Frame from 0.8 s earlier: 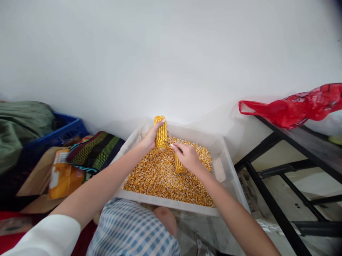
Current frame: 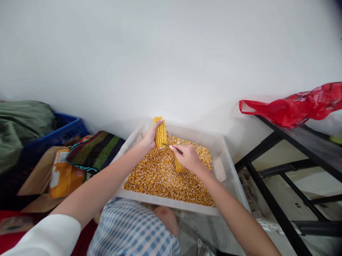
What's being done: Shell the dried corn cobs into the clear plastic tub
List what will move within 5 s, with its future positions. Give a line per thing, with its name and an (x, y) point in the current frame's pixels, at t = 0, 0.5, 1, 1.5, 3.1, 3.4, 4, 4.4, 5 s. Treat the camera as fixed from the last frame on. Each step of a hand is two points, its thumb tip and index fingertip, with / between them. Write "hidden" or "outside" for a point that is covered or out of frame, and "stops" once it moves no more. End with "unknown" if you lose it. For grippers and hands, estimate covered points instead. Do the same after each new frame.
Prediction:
dried yellow corn cob: (161, 133) (161, 133) (161, 133) (162, 133) (161, 135) (162, 134) (165, 151) (174, 141) (187, 141)
small dark-handled metal tool: (174, 147) (173, 148) (172, 148) (171, 150) (174, 151) (174, 151) (171, 163) (192, 148) (193, 152)
right hand: (174, 149)/(170, 148) (174, 150)/(170, 149) (173, 150)/(170, 149) (171, 152)/(170, 156) (173, 152)/(175, 159) (172, 152)/(175, 159) (170, 163)/(172, 166) (189, 151)/(190, 156) (191, 153)/(191, 156)

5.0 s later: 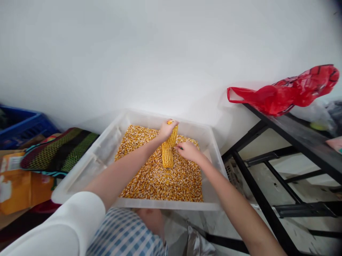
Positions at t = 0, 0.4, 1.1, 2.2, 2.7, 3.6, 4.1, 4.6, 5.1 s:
dried yellow corn cob: (172, 136) (175, 138) (171, 138) (166, 136) (173, 142) (163, 136) (162, 136) (165, 138) (169, 141)
small dark-handled metal tool: (179, 147) (176, 149) (178, 150) (173, 150) (176, 155) (172, 150) (173, 150) (172, 152) (173, 154)
left hand: (178, 122)/(176, 126) (183, 128)/(181, 130) (177, 125)/(175, 128) (168, 121)/(168, 125) (183, 130)/(179, 133) (161, 121)/(161, 125) (159, 121)/(159, 125) unknown
right hand: (176, 148)/(177, 151) (176, 150)/(176, 153) (177, 151)/(177, 155) (173, 150)/(174, 155) (175, 155)/(176, 160) (172, 150)/(174, 156) (172, 150)/(173, 156) (172, 152)/(172, 156) (171, 155)/(171, 159)

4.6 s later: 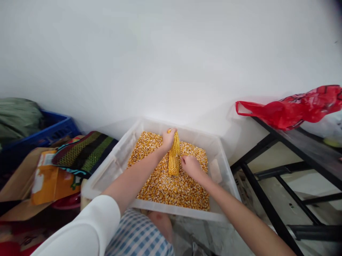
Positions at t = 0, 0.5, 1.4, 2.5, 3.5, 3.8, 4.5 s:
right hand: (183, 159)/(183, 163) (182, 161)/(182, 165) (185, 165)/(186, 168) (181, 156)/(181, 164) (181, 161)/(182, 165) (181, 160)/(182, 164) (182, 164)/(182, 165)

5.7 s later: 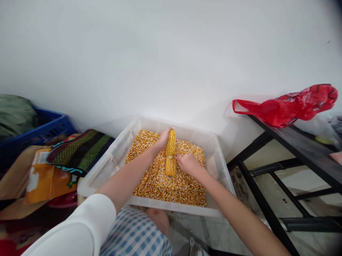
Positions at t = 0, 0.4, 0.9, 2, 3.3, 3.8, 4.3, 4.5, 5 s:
dried yellow corn cob: (171, 143) (172, 143) (178, 147) (174, 144) (173, 143) (173, 143) (173, 142) (175, 144) (177, 144)
left hand: (172, 129)/(174, 133) (175, 130)/(176, 133) (186, 135)/(185, 140) (177, 131)/(178, 134) (174, 130)/(175, 134) (173, 130)/(175, 134) (173, 130)/(175, 133) (178, 131)/(180, 136) (181, 132)/(182, 137)

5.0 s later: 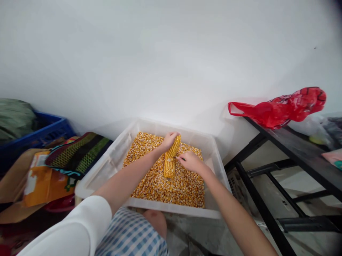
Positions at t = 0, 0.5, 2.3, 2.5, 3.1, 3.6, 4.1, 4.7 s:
dried yellow corn cob: (175, 146) (174, 146) hidden (174, 146) (174, 146) (173, 145) (178, 151) (165, 154)

